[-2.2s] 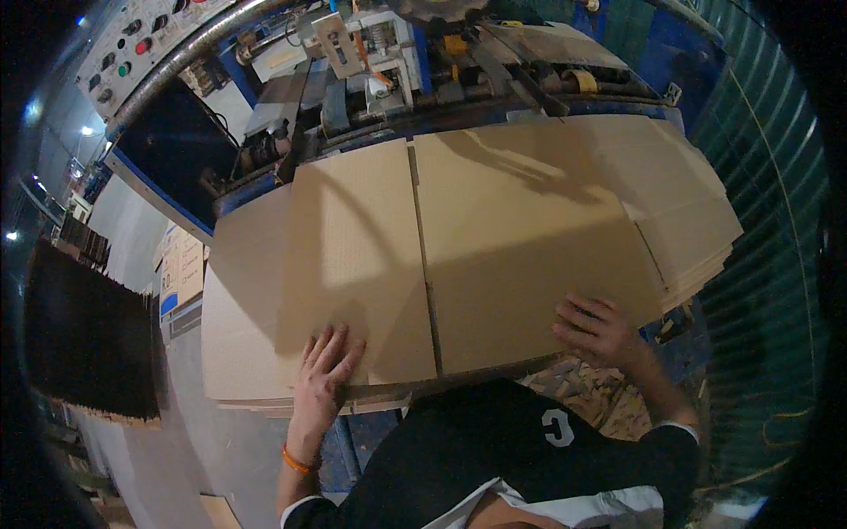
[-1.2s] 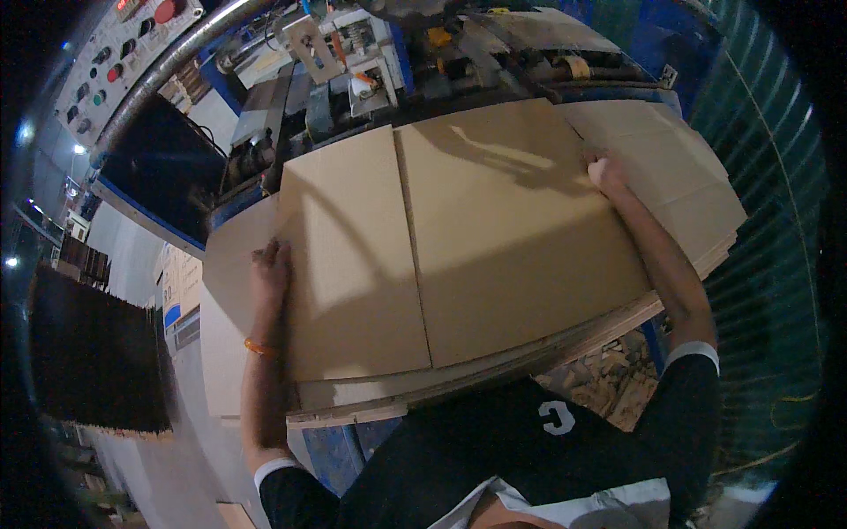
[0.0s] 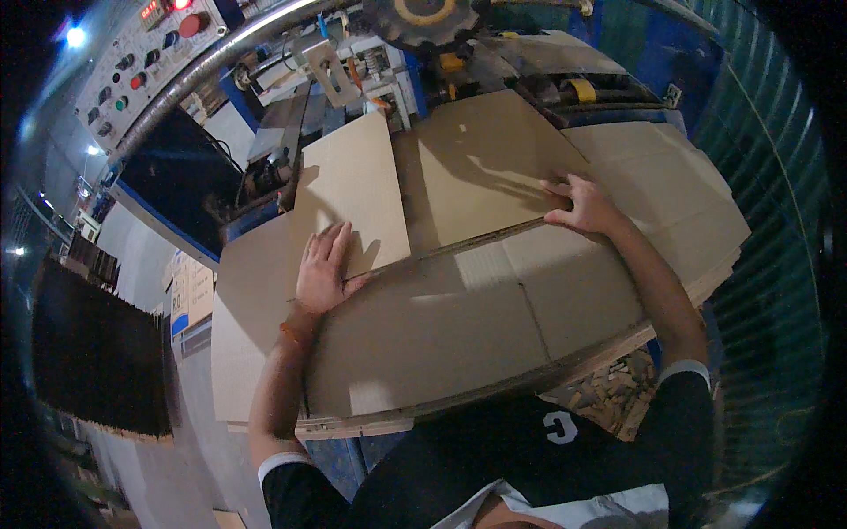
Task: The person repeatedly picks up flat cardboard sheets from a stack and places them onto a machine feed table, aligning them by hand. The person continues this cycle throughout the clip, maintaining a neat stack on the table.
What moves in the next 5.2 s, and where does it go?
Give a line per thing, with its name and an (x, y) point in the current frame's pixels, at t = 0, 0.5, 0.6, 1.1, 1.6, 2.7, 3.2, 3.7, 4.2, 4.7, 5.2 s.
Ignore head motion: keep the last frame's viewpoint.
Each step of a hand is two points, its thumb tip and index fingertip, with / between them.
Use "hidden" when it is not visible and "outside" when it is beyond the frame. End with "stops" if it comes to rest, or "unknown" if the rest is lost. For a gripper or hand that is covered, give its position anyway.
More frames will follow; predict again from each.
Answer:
brown cardboard sheet: (437, 179) (433, 179) (429, 168) (466, 91) hidden hidden hidden hidden hidden hidden hidden
brown cardboard sheet: (470, 304) (470, 304) (470, 304) (518, 241) (545, 252) (464, 298) (444, 201) (466, 109) hidden hidden hidden
brown cardboard sheet: hidden hidden hidden hidden hidden (680, 227) (680, 227) (680, 227) (486, 272) (476, 278) (466, 290)
left hand: (369, 275)/(347, 223) (356, 264)/(354, 235) (359, 245)/(349, 214) (251, 344)/(221, 338) (194, 417)/(190, 406) (367, 400)/(383, 372) (351, 288)/(347, 254) (260, 317)/(227, 306) (216, 398)/(214, 398) (216, 403)/(216, 397) (342, 400)/(342, 371)
right hand: (550, 226)/(550, 186) (547, 218)/(545, 199) (538, 213)/(538, 193) (687, 245)/(710, 237) (712, 244)/(726, 233) (578, 380)/(564, 362) (544, 250)/(534, 215) (628, 219)/(640, 197) (709, 242)/(722, 236) (751, 162)/(759, 145) (584, 378)/(570, 364)

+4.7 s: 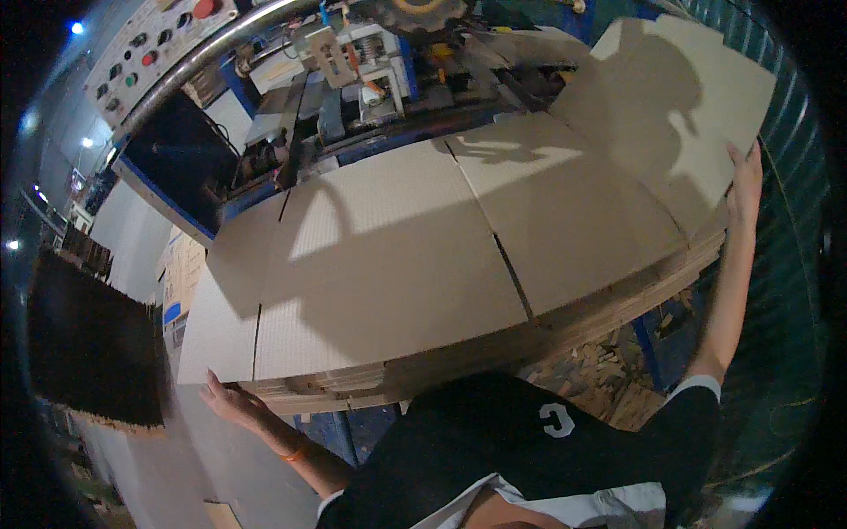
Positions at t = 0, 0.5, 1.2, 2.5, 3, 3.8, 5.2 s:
brown cardboard sheet: (463, 238) (454, 254) (433, 174) hidden hidden hidden hidden
brown cardboard sheet: hidden (655, 196) (655, 196) (451, 243) (437, 254) (451, 254) (461, 225)
left hand: (208, 376)/(207, 372) (332, 368)/(333, 336) (329, 269)/(335, 229) (272, 357)/(248, 352) (249, 341)/(250, 340) (221, 381)/(216, 371) (361, 388)/(377, 361)
right hand: (730, 141)/(739, 126) (573, 347)/(557, 331) (530, 233)/(517, 191) (710, 205)/(707, 202) (728, 209)/(719, 199) (746, 240)/(748, 234) (502, 336)/(497, 284)

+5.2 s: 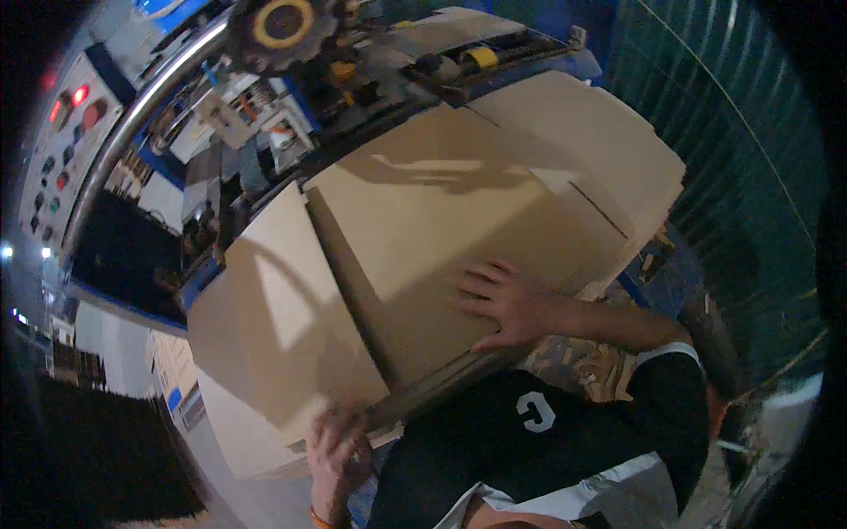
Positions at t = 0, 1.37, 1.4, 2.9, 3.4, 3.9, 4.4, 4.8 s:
brown cardboard sheet: (390, 264) (382, 268) (385, 269) (363, 235) (350, 175) (363, 84) hidden hidden
brown cardboard sheet: (602, 159) (602, 159) (602, 159) (602, 159) (602, 159) (432, 252) (400, 266) (406, 288)
left hand: (356, 439)/(360, 412) (250, 320)/(250, 326) (251, 320)/(251, 325) (323, 372)/(274, 332) (290, 265)/(260, 239) (237, 447)/(233, 444) (210, 450)/(213, 440) (299, 442)/(280, 427)
right hand: (477, 349)/(456, 299) (332, 292)/(362, 297) (331, 292)/(362, 298) (532, 267)/(503, 216) (458, 183)/(455, 154) (628, 195)/(645, 184) (663, 122)/(666, 111) (591, 319)/(573, 315)

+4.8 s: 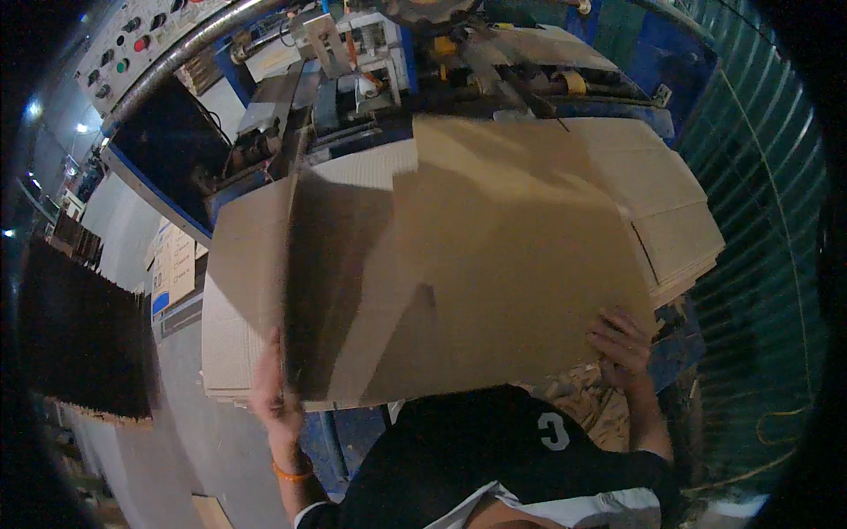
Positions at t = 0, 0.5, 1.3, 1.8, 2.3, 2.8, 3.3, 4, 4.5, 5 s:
brown cardboard sheet: (457, 258) (438, 219) (407, 119) (407, 119) hidden hidden hidden hidden hidden hidden
brown cardboard sheet: (655, 198) (655, 198) (655, 198) (432, 252) (451, 242) (452, 254) (439, 204) (430, 100) hidden hidden
brown cardboard sheet: hidden hidden hidden hidden (459, 348) (459, 348) (459, 348) (459, 348) (458, 246) (440, 228)
left hand: (288, 376)/(275, 355) (324, 340)/(339, 309) (272, 286)/(236, 270) (200, 363)/(181, 367) (170, 354)/(171, 341) (331, 368)/(339, 348) (325, 314)/(332, 275) (266, 270)/(236, 249) (213, 358)/(199, 368) (130, 359)/(115, 346)
right hand: (604, 348)/(591, 338) (571, 303)/(562, 265) (592, 226)/(595, 191) (664, 240)/(679, 229) (715, 231)/(721, 221) (584, 345)/(571, 335) (560, 277)/(553, 242) (591, 201)/(600, 181) (670, 226)/(685, 220) (704, 220)/(714, 217)

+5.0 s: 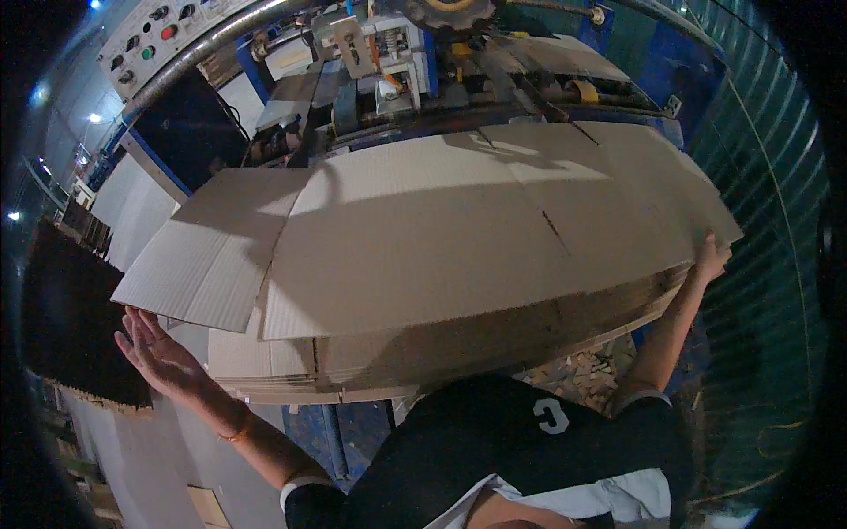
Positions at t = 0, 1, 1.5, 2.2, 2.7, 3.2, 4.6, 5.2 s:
brown cardboard sheet: (457, 225) (461, 240) (455, 229) (434, 122) (361, 84) hidden hidden hidden
brown cardboard sheet: (463, 344) (463, 344) (463, 344) (463, 344) (482, 233) (475, 225) (440, 130) hidden
brown cardboard sheet: hidden hidden hidden hidden hidden (470, 344) (470, 344) (469, 241)
left hand: (140, 339)/(125, 326) (358, 348)/(379, 318) (358, 331)/(376, 299) (351, 210)/(348, 168) (234, 361)/(212, 377) (195, 332)/(194, 320) (340, 212)/(333, 171) (227, 357)/(206, 365)
right hand: (710, 227)/(719, 224) (590, 316)/(579, 297) (584, 309)/(574, 272) (539, 191)/(539, 164) (673, 259)/(690, 253) (721, 221)/(726, 210) (533, 193)/(530, 167) (697, 255)/(705, 255)

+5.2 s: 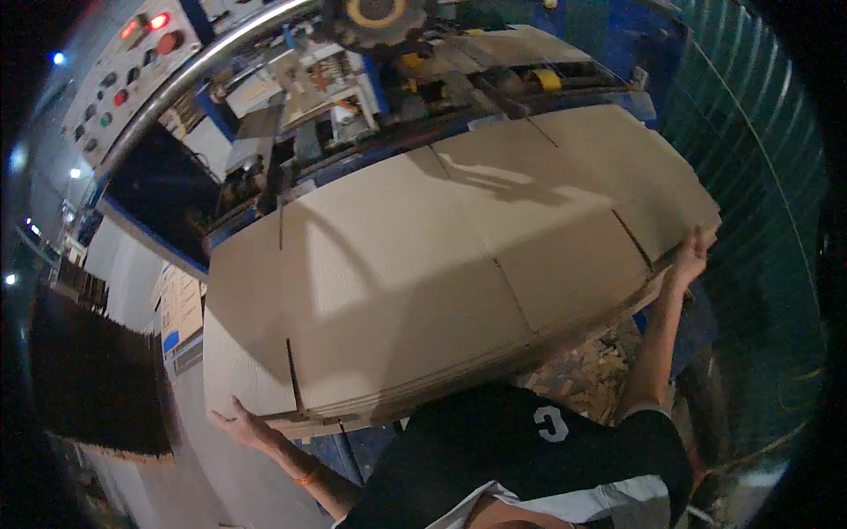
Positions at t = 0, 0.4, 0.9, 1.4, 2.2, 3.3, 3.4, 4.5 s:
brown cardboard sheet: (443, 258) (430, 271) (441, 267) (406, 181) (307, 119) hidden hidden hidden
brown cardboard sheet: hidden hidden (636, 185) (636, 185) (425, 268) (449, 274) (449, 274) (405, 171)
left hand: (230, 401)/(212, 410) (223, 386)/(218, 381) (343, 393)/(357, 361) (326, 275)/(321, 239) (241, 396)/(214, 406) (349, 397)/(355, 372) (358, 395)/(370, 371) (308, 242)/(306, 210)
right hand: (686, 229)/(694, 228) (706, 227)/(715, 210) (585, 328)/(568, 317) (517, 221)/(507, 199) (663, 240)/(675, 228) (597, 331)/(587, 323) (596, 330)/(585, 321) (500, 205)/(497, 178)

